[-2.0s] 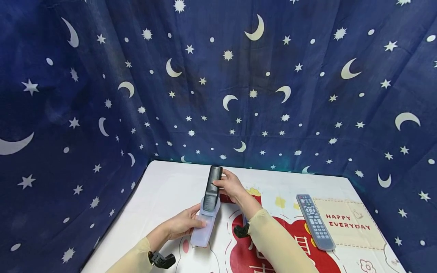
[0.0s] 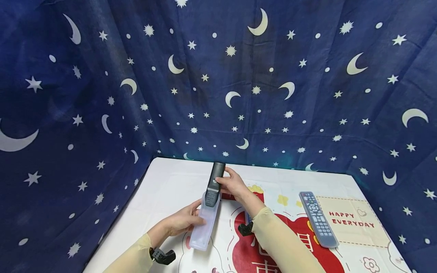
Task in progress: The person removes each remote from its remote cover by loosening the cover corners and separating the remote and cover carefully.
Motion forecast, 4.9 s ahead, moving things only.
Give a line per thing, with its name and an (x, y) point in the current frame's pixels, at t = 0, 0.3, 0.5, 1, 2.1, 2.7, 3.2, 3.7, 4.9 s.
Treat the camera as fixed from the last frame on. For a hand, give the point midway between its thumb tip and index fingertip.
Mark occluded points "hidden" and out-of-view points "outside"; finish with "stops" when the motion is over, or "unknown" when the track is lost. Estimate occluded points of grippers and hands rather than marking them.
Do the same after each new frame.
black remote control: (215, 184) (215, 185) (214, 184) (215, 184) (225, 172) (205, 190) (198, 199) (199, 204) (198, 204)
long translucent remote cover: (206, 223) (205, 223) (205, 223) (204, 223) (192, 216) (174, 214) (166, 214) (168, 210) (173, 202)
left hand: (208, 212) (208, 209) (208, 211) (206, 213) (194, 209) (174, 207) (166, 207) (168, 204) (174, 196)
right hand: (219, 174) (219, 176) (218, 176) (219, 176) (228, 169) (208, 189) (200, 202) (200, 208) (205, 210)

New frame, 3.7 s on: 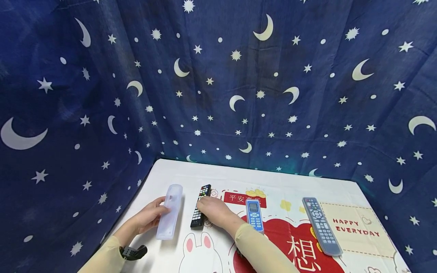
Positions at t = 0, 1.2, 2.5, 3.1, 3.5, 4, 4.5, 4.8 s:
long translucent remote cover: (170, 212) (175, 204) hidden (175, 205) stops
short translucent remote cover: (255, 217) (255, 217) (255, 217) (255, 217) (255, 218) (254, 216) (252, 208) (252, 206)
left hand: (170, 205) (176, 197) (193, 184) (243, 215) (248, 214) (250, 212) (249, 204) (249, 202)
right hand: (202, 211) (207, 212) (264, 194) (266, 211) (264, 215) (262, 214) (260, 203) (259, 202)

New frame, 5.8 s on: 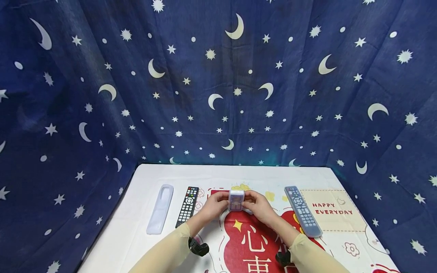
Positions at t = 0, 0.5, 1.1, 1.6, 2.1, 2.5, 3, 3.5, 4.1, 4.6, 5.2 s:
small blue and white remote: (236, 199) (236, 206) (236, 214) (236, 220) (236, 214) (236, 209) stops
short translucent remote cover: (236, 201) (236, 207) (236, 215) (236, 220) (236, 216) (236, 210) stops
left hand: (233, 199) (230, 204) (230, 211) (234, 221) (233, 212) (232, 206) (232, 202) (233, 203) stops
right hand: (242, 200) (241, 208) (244, 214) (243, 217) (242, 212) (242, 206) (242, 203) (242, 205) (242, 192) stops

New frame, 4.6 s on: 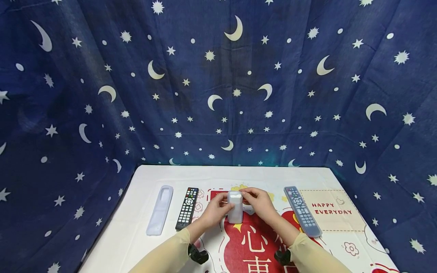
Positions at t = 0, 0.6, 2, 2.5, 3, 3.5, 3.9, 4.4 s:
left hand: (235, 202) (235, 203) (231, 195) (230, 200) (230, 209) (229, 202) (238, 202) (241, 202)

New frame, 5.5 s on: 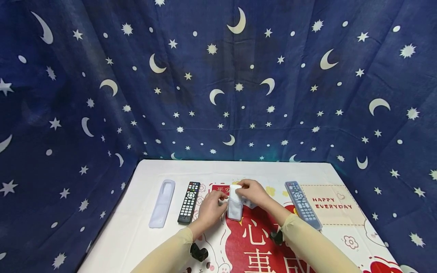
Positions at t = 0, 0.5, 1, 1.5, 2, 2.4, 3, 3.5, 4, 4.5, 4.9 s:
left hand: (227, 202) (228, 208) (231, 206) (235, 200) (237, 204) (236, 203) (235, 203) (236, 203) stops
right hand: (238, 190) (240, 192) (242, 183) (240, 181) stops

